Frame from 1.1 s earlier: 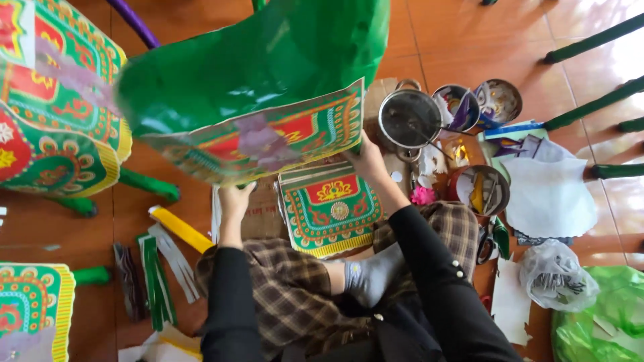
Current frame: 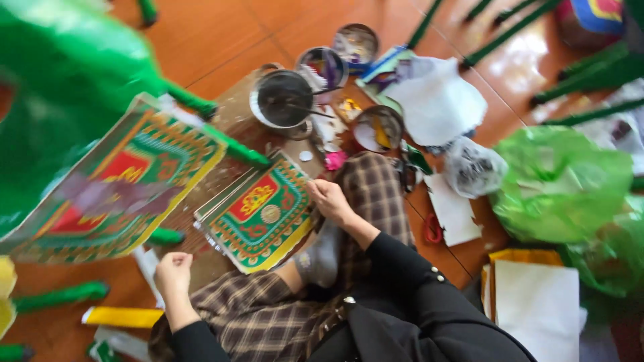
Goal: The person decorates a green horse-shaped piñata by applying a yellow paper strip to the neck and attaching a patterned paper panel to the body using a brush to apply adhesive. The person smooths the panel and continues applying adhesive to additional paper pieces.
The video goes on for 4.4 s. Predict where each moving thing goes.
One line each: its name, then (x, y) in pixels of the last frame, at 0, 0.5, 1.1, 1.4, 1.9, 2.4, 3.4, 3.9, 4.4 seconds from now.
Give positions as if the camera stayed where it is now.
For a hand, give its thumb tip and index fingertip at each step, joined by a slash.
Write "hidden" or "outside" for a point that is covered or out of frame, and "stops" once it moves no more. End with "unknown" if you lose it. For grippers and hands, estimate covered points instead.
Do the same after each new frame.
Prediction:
white notched paper piece: (453, 209) (453, 209) (453, 209) (452, 207) (448, 205) (316, 220) (249, 223) (242, 227) (246, 211)
thin glue brush: hidden hidden hidden hidden hidden hidden (287, 146) (282, 152) (305, 190)
left hand: (193, 253)/(186, 255) (258, 240)/(256, 245) (258, 245)/(244, 229) (259, 247)/(245, 230) (259, 246)/(246, 230) (286, 243)/(285, 226) (245, 241)/(235, 228) (235, 249)/(212, 231) (243, 236)/(233, 223)
right hand: (307, 186)/(307, 195) (460, 349)/(430, 346) (431, 206)/(435, 203) (441, 212)/(442, 216) (433, 213)/(440, 217) (295, 218)/(296, 217) (294, 164)/(292, 150) (289, 159)/(282, 155) (306, 191)/(303, 189)

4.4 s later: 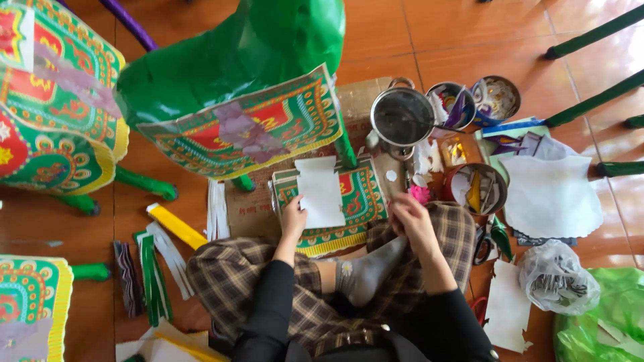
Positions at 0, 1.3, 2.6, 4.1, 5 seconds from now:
white notched paper piece: (320, 191) (312, 195) (306, 199) (309, 193) hidden
thin glue brush: (392, 204) (324, 239) (326, 186) (385, 183) hidden
left hand: (306, 211)/(302, 195) (295, 214)/(305, 200) (345, 245)/(340, 230) (339, 248)/(338, 228) (307, 207)/(298, 187)
right hand: (393, 205)/(390, 202) (357, 261)/(340, 248) (343, 205)/(336, 194) (389, 187)/(389, 180) (327, 203)/(331, 200)

